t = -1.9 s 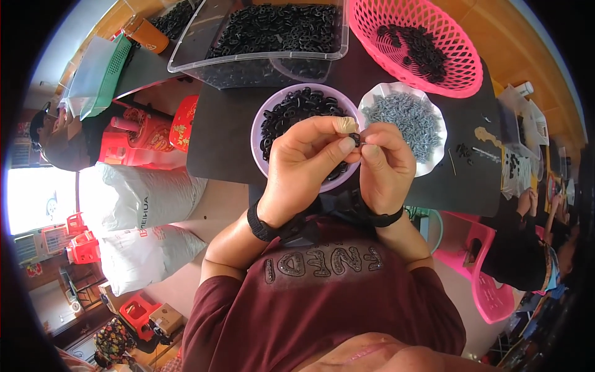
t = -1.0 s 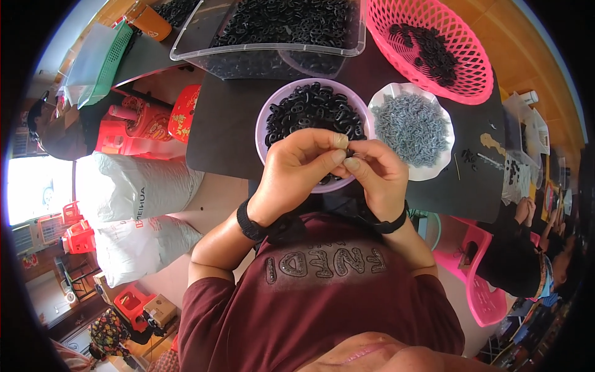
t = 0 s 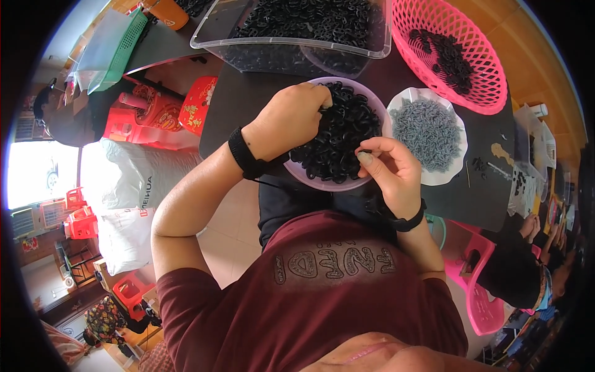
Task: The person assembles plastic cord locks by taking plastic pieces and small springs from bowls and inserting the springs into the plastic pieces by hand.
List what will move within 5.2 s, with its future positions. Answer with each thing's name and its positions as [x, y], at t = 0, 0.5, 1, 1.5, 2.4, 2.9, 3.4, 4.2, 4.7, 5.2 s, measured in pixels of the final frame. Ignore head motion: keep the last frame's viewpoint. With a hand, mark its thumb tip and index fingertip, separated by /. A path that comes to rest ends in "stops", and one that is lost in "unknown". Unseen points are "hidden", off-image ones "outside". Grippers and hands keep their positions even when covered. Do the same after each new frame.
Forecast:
black plastic cord lock plunger: [363, 152] [363, 142] [354, 139] [350, 151] hidden hidden hidden hidden hidden hidden
black plastic cord lock shell: hidden [353, 139] [348, 145] [346, 152] hidden hidden hidden hidden hidden hidden
black plastic cord lock plunger: hidden hidden hidden hidden [290, 130] [313, 131] [370, 131] [373, 132] [374, 132] [371, 122]
small metal spring: hidden hidden hidden hidden hidden hidden [387, 142] [376, 140] [375, 139] hidden
left hand: [318, 111]/[326, 103] [342, 143]/[345, 126] [339, 151]/[339, 138] [339, 151]/[342, 136] [284, 133]/[285, 122] [307, 135]/[309, 123] [357, 132]/[359, 118] [361, 138]/[364, 125] [362, 138]/[364, 125] [361, 124]/[362, 108]
right hand: [363, 158]/[361, 145] [367, 147]/[367, 133] [363, 142]/[361, 130] [356, 159]/[356, 150] [398, 142]/[396, 127] [425, 144]/[427, 139] [390, 148]/[393, 140] [375, 148]/[382, 140] [376, 147]/[380, 137] [380, 128]/[372, 115]

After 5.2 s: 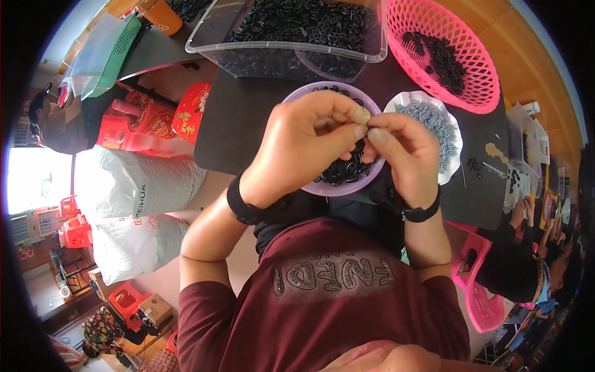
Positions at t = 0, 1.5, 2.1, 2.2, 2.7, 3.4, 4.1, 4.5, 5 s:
black plastic cord lock plunger: [368, 127] [354, 146] [346, 149] [344, 150] [344, 151] [351, 163] hidden hidden hidden
left hand: [359, 129]/[360, 113] [336, 162]/[338, 148] [337, 162]/[336, 153] [336, 161]/[335, 153] [335, 159]/[333, 152] [338, 163]/[326, 158] [333, 121]/[334, 111] [342, 127]/[341, 114] [338, 157]/[341, 138]
right hand: [378, 133]/[369, 120] [361, 149]/[360, 138] [353, 153]/[351, 145] [353, 153]/[350, 145] [353, 154]/[350, 145] [351, 173]/[349, 148] [469, 78]/[475, 59] [441, 125]/[443, 106] [353, 152]/[354, 150]

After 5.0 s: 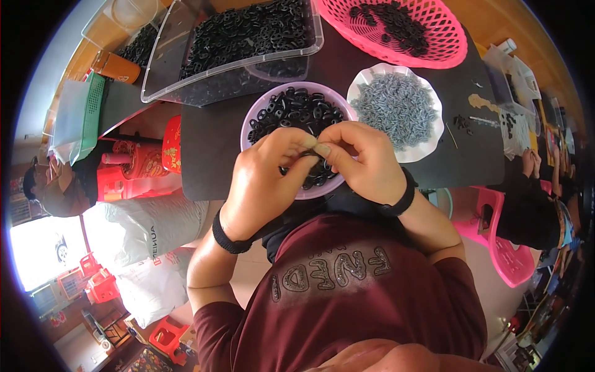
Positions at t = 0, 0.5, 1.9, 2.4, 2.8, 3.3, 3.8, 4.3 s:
black plastic cord lock plunger: [311, 153] [319, 163] [341, 135] [326, 137] [335, 146] [334, 142] [332, 139] [330, 136]
left hand: [310, 157]/[306, 139] [309, 165]/[313, 150] [331, 141]/[331, 125] [316, 144]/[319, 123] [320, 149]/[330, 136] [325, 149]/[324, 133] unknown
right hand: [323, 149]/[324, 145] [328, 161]/[326, 161] [349, 146]/[353, 135] [341, 151]/[339, 140] [337, 157]/[339, 152] [342, 141]/[338, 132] [339, 147]/[342, 136] [338, 148]/[341, 136]

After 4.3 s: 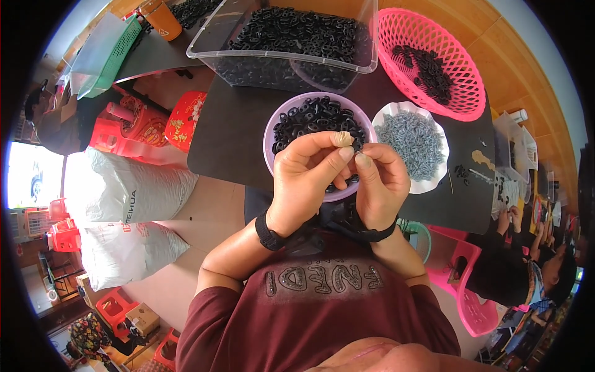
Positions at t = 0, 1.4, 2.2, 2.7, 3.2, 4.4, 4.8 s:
black plastic cord lock plunger: [357, 148] [358, 145] [364, 152] [357, 151] [346, 153] [346, 167] [350, 170]
black plastic cord lock shell: hidden hidden hidden [341, 149] [341, 161] [343, 167] [348, 170]
left hand: [347, 152]/[347, 139] [330, 131]/[332, 120] [321, 152]/[330, 142] [332, 150]/[335, 137] [332, 167]/[334, 156] [332, 165]/[324, 157] [336, 166]/[331, 159]
right hand: [361, 160]/[366, 151] [361, 151]/[359, 139] [370, 153]/[368, 144] [364, 155]/[363, 145] [352, 156]/[350, 148] [344, 177]/[345, 154] [351, 180]/[351, 160]

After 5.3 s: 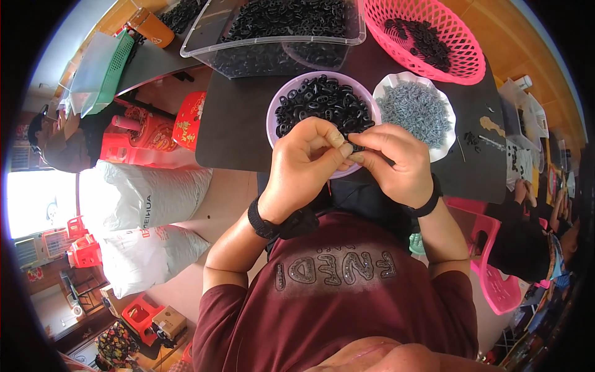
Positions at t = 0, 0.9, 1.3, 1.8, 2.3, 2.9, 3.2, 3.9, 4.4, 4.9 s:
black plastic cord lock plunger: hidden hidden hidden hidden hidden hidden hidden [301, 94] [306, 105] [310, 116]
left hand: [343, 146]/[339, 139] [317, 161]/[312, 118] [317, 136]/[315, 105] [293, 98]/[305, 84] [291, 89]/[299, 86] [303, 90]/[305, 86] [298, 90]/[298, 88] [296, 90]/[302, 78] [300, 103]/[306, 97] [301, 114]/[305, 109]
right hand: [360, 155]/[357, 137] [375, 148]/[368, 129] [340, 121]/[329, 104] [354, 96]/[335, 83] [392, 104]/[385, 97] [429, 132]/[431, 122] [415, 133]/[416, 129] [428, 131]/[424, 124] [432, 115]/[433, 118] [421, 125]/[422, 120]

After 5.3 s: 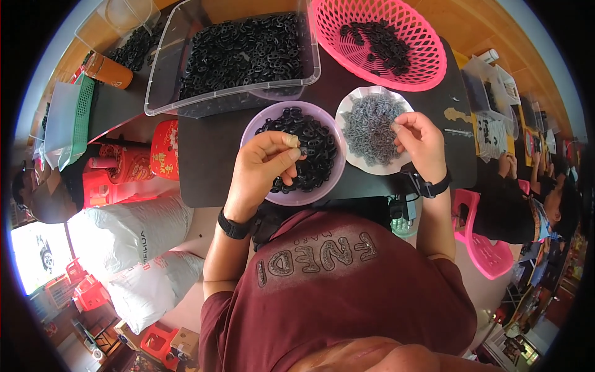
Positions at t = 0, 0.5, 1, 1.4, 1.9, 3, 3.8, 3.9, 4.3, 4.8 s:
black plastic cord lock plunger: [303, 151] [314, 150] [323, 144] [324, 128] [318, 129] [315, 131] [320, 142] [317, 143] [317, 141] [315, 138]
small metal spring: [393, 124] [396, 126] [395, 130] [330, 133] [322, 135] hidden hidden hidden hidden hidden
left hand: [294, 151]/[295, 143] [305, 150]/[307, 141] [313, 144]/[315, 134] [313, 131]/[317, 118] [307, 139]/[309, 123] [306, 143]/[305, 131] [308, 144]/[310, 130] [311, 145]/[310, 130] [318, 151]/[308, 129] [311, 149]/[306, 123]
right hand: [396, 127]/[396, 124] [397, 129]/[397, 126] [395, 133]/[395, 128] [332, 143]/[338, 133] [320, 145]/[328, 135] [318, 145]/[325, 132] [337, 134]/[324, 130] [325, 139]/[317, 137] [325, 139]/[324, 142] [324, 139]/[322, 141]

